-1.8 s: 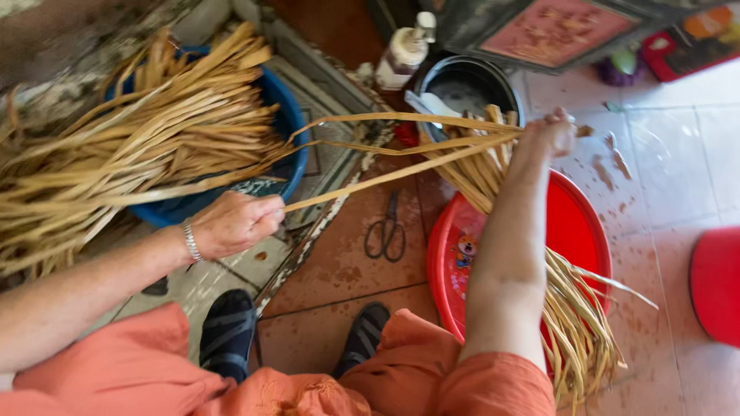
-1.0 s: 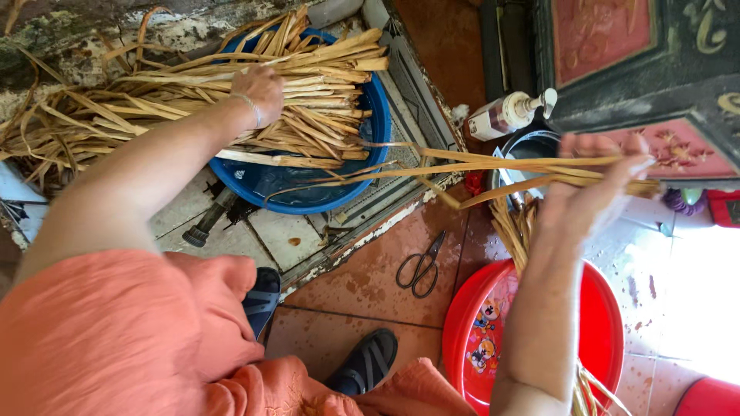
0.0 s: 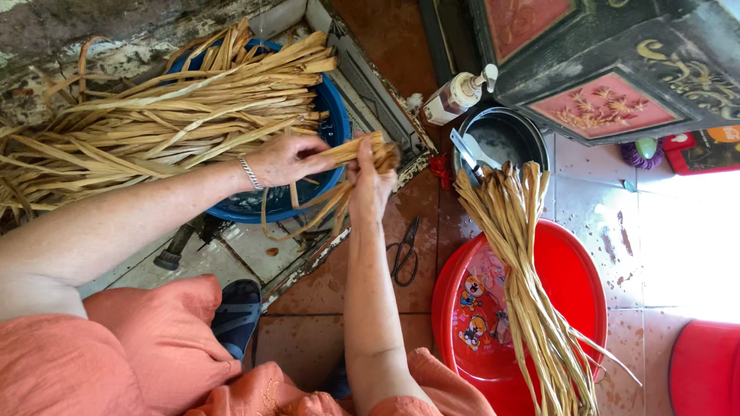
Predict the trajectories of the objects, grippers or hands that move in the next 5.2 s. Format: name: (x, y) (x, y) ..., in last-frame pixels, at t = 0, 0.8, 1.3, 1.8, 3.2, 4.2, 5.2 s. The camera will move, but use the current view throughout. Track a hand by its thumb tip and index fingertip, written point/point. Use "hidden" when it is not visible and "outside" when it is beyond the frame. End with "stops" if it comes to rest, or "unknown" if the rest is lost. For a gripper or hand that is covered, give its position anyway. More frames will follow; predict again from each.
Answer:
bunch of dried plant strips: (345, 168) (339, 182) (362, 175) (400, 164) (452, 154) (340, 163) (376, 163)
left hand: (334, 165)/(332, 161) (347, 171)/(339, 184) (336, 183)/(326, 196) (318, 187)/(311, 197) (232, 178)/(223, 179) (300, 154)/(307, 136) (350, 175)/(336, 190)
right hand: (363, 139)/(357, 135) (375, 151)/(362, 143) (431, 147)/(423, 151) (502, 135)/(497, 132) (663, 128)/(655, 122) (358, 127)/(356, 126) (450, 129)/(449, 131)

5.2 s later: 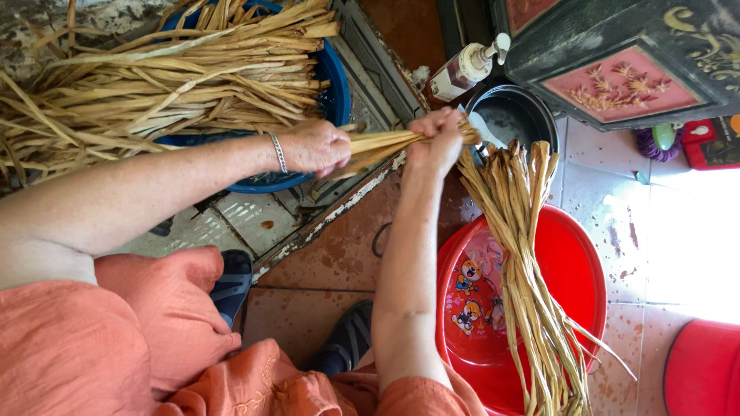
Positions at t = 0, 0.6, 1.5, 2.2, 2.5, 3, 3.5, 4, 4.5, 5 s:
bunch of dried plant strips: (379, 144) (428, 144) (502, 201) (440, 203) (364, 184) (341, 174) (402, 160) (434, 154) (446, 154) (367, 143)
left hand: (351, 156)/(336, 170) (296, 157)/(278, 175) (262, 153)/(252, 158) (307, 133)/(303, 135) (345, 123)/(351, 130) (349, 113)/(344, 134) (321, 150)/(311, 167) (284, 154)/(272, 172) (237, 161)/(226, 176) (243, 93)/(255, 75)
right hand: (458, 112)/(457, 114) (577, 135)/(573, 141) (672, 172)/(661, 197) (472, 146)/(491, 142) (367, 111)/(368, 116) (365, 94)/(361, 103) (471, 107)/(470, 107) (551, 113)/(545, 118) (585, 119)/(567, 132) (402, 100)/(396, 104)

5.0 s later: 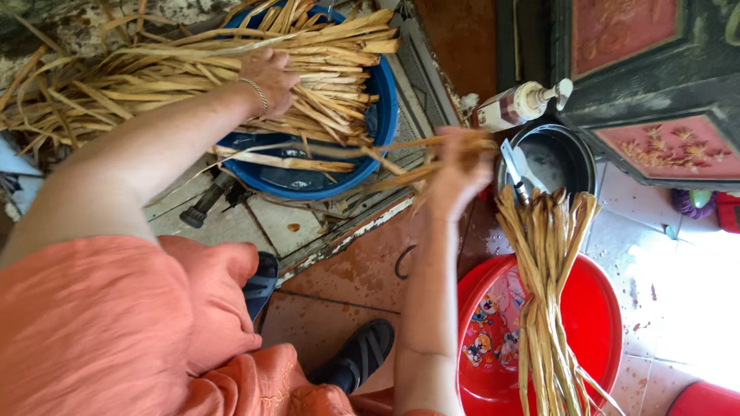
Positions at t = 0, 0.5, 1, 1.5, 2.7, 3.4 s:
bunch of dried plant strips: (410, 168) (368, 187) (370, 190) (381, 178) hidden (433, 156)
left hand: (293, 98)/(306, 80) (311, 100)/(319, 96) (310, 137)/(319, 118) (355, 189)/(367, 169) (452, 164)/(446, 168) (330, 154)/(309, 164)
right hand: (454, 131)/(447, 134) (384, 140)/(387, 140) (393, 145)/(381, 146) (417, 137)/(412, 138) unknown

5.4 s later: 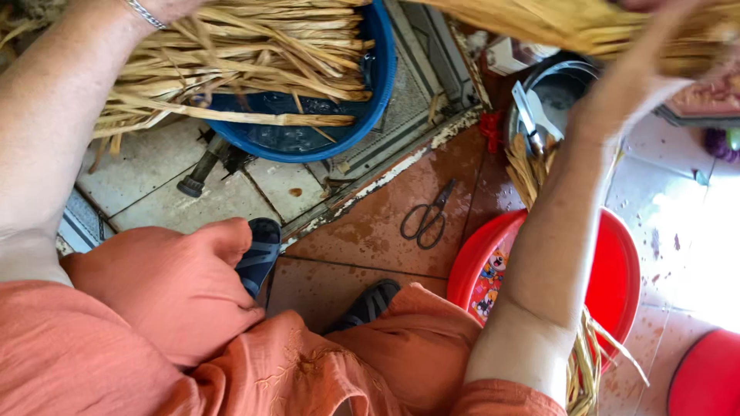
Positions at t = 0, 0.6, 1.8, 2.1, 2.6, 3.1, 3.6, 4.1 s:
bunch of dried plant strips: (543, 21) (299, 97) (365, 110) (400, 136) (518, 36) (455, 45) (478, 66) (655, 242)
left hand: outside/(250, 6) (251, 109)/(261, 95) (269, 136)/(270, 131) (305, 85)/(284, 88) (504, 91)/(505, 46) (588, 9)/(578, 3) (589, 42)/(579, 47) (535, 71)/(531, 79)
right hand: (679, 15)/(682, 7) (310, 136)/(312, 110) (394, 68)/(398, 72) (421, 66)/(416, 63) outside (400, 88)/(396, 73) (507, 137)/(488, 113) (706, 343)/(713, 337)

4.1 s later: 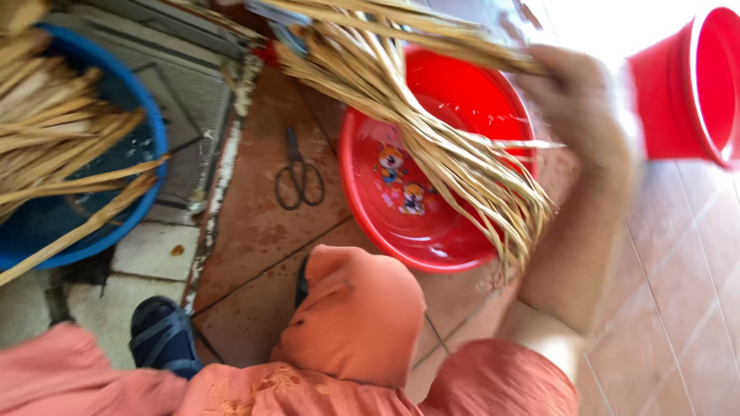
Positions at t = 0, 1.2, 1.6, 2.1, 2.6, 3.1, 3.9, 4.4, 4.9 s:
bunch of dried plant strips: (416, 29) (401, 106) hidden hidden hidden hidden hidden hidden hidden
small bunch of dried plant strips: hidden hidden (61, 178) (125, 165) (111, 98) (130, 84) (186, 97) (185, 91) (147, 128)
left hand: outside (151, 98)/(147, 89) outside (107, 194)/(130, 180) (85, 106)/(96, 108) (125, 88)/(141, 126) (132, 145)/(125, 172) (19, 202)/(25, 225) (12, 238)/(9, 244)
right hand: (515, 77)/(520, 66) (487, 164)/(494, 140) (243, 105)/(226, 79) (145, 99)/(144, 92) (113, 75)/(104, 74) (139, 60)/(114, 66) outside outside outside

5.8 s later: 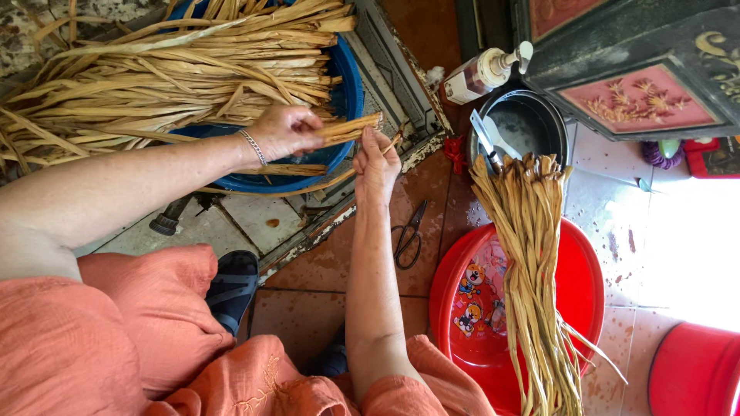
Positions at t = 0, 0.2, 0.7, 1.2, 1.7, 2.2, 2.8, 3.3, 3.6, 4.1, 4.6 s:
small bunch of dried plant strips: (330, 179) (327, 167) (327, 154) (339, 165) (322, 156) (343, 155) (357, 149) (372, 151) (371, 152) (375, 167) (360, 156)
left hand: (324, 140)/(324, 132) (315, 116)/(314, 111) (329, 100)/(322, 97) (371, 125)/(357, 138) (307, 131)/(292, 159) (337, 165)/(341, 165) (364, 156)/(361, 147) (376, 150)/(362, 161) (387, 137)/(375, 154) (356, 178)/(340, 193) (313, 171)/(291, 189)
right hand: (370, 130)/(367, 134) (363, 135)/(364, 141) (366, 136)/(367, 133) (383, 119)/(374, 121) (408, 132)/(394, 135) (381, 134)/(366, 127) (385, 135)/(389, 136) (405, 130)/(387, 126) (406, 124)/(384, 114) (445, 144)/(444, 147) (479, 134)/(471, 131)

